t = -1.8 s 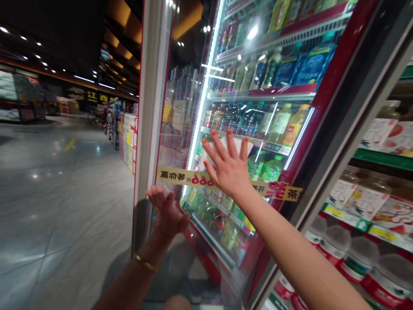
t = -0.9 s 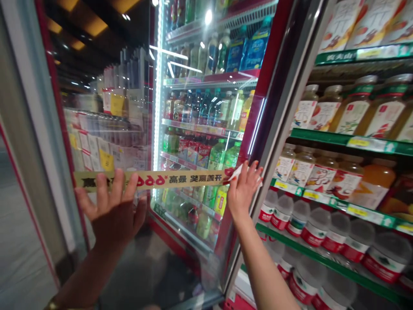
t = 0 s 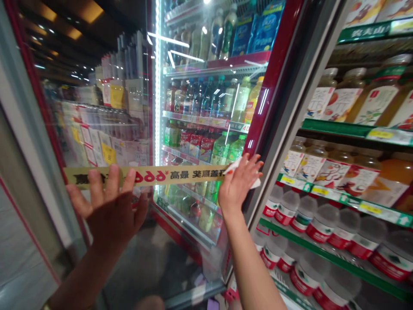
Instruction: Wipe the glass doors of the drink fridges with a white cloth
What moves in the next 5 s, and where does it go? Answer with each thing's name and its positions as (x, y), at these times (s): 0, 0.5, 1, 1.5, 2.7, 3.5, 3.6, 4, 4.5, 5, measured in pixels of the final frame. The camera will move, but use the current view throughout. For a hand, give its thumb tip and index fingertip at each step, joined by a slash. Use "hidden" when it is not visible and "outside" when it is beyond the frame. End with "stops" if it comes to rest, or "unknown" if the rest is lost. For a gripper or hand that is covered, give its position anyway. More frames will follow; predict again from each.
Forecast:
white cloth: (242, 172) (202, 169) (145, 186) (173, 197) (204, 221) (225, 155) (193, 176) (197, 165) (207, 167) (205, 153)
red-framed glass fridge door: (163, 121) (170, 121) (168, 116) (171, 114) (170, 126) (160, 122) (163, 122) (169, 113) (170, 107) (173, 112)
left hand: (147, 196)/(132, 174) (144, 195)/(127, 175) (126, 216)/(60, 212) (137, 219)/(78, 217) (143, 208)/(129, 186) (146, 206)/(133, 187) (145, 205)/(134, 186) (146, 202)/(135, 183) (148, 197)/(130, 184) (148, 196)/(130, 181)
right hand: (221, 181)/(236, 163) (189, 180)/(187, 156) (125, 209)/(98, 195) (152, 216)/(141, 203) (196, 228)/(197, 211) (210, 165)/(217, 140) (179, 190)/(166, 171) (185, 178)/(178, 155) (192, 181)/(184, 165) (182, 177)/(166, 161)

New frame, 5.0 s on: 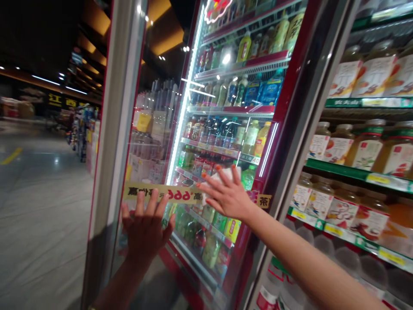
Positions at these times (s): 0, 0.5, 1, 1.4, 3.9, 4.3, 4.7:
white cloth: (224, 179) (209, 175) (194, 139) (212, 165) (200, 211) (177, 214) (193, 230)
left hand: (171, 213)/(166, 197) (172, 211)/(158, 195) (170, 216)/(149, 199) (168, 215)/(153, 198) (163, 221)/(142, 199) (166, 227)/(127, 215) (158, 228)/(137, 210)
right hand: (203, 198)/(192, 183) (192, 192)/(182, 173) (171, 158)/(161, 135) (198, 181)/(194, 162) (189, 225)/(174, 215) (169, 230)/(152, 223) (182, 243)/(169, 235)

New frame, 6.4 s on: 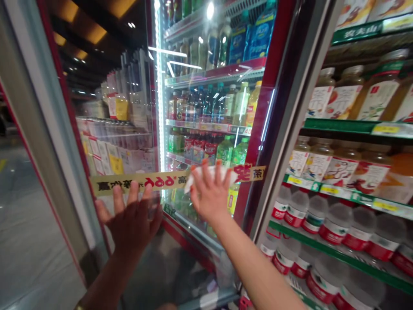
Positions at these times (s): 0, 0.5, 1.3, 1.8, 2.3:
white cloth: (210, 177) (197, 211) (229, 193) (214, 172) (194, 174)
right hand: (200, 191)/(197, 173) (191, 216)/(188, 200) (209, 205)/(216, 187) (204, 184)/(204, 165) (181, 188)/(172, 170)

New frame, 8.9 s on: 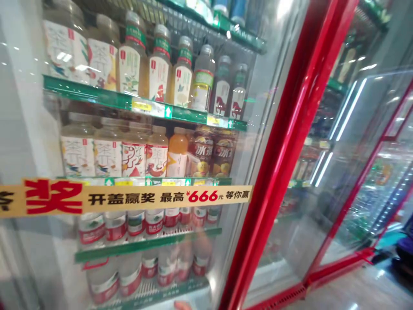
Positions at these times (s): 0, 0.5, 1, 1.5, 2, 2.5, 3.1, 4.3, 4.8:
white cloth: outside (261, 236) (237, 193) (213, 175) (172, 183) (119, 208) (91, 163) (155, 251) (187, 261)

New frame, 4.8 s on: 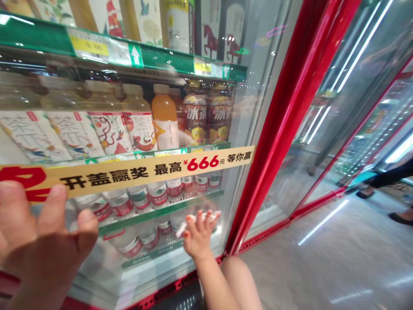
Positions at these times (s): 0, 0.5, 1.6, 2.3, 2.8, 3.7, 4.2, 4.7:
white cloth: (197, 222) (217, 208) (182, 166) (240, 157) (230, 132) (170, 195) (179, 213) (207, 215)
right hand: (188, 227)/(183, 212) (203, 215)/(212, 199) (170, 183)/(161, 160) (216, 166)/(223, 144) (206, 149)/(220, 117) (172, 198)/(168, 178) (173, 219)/(169, 203) (190, 219)/(192, 206)

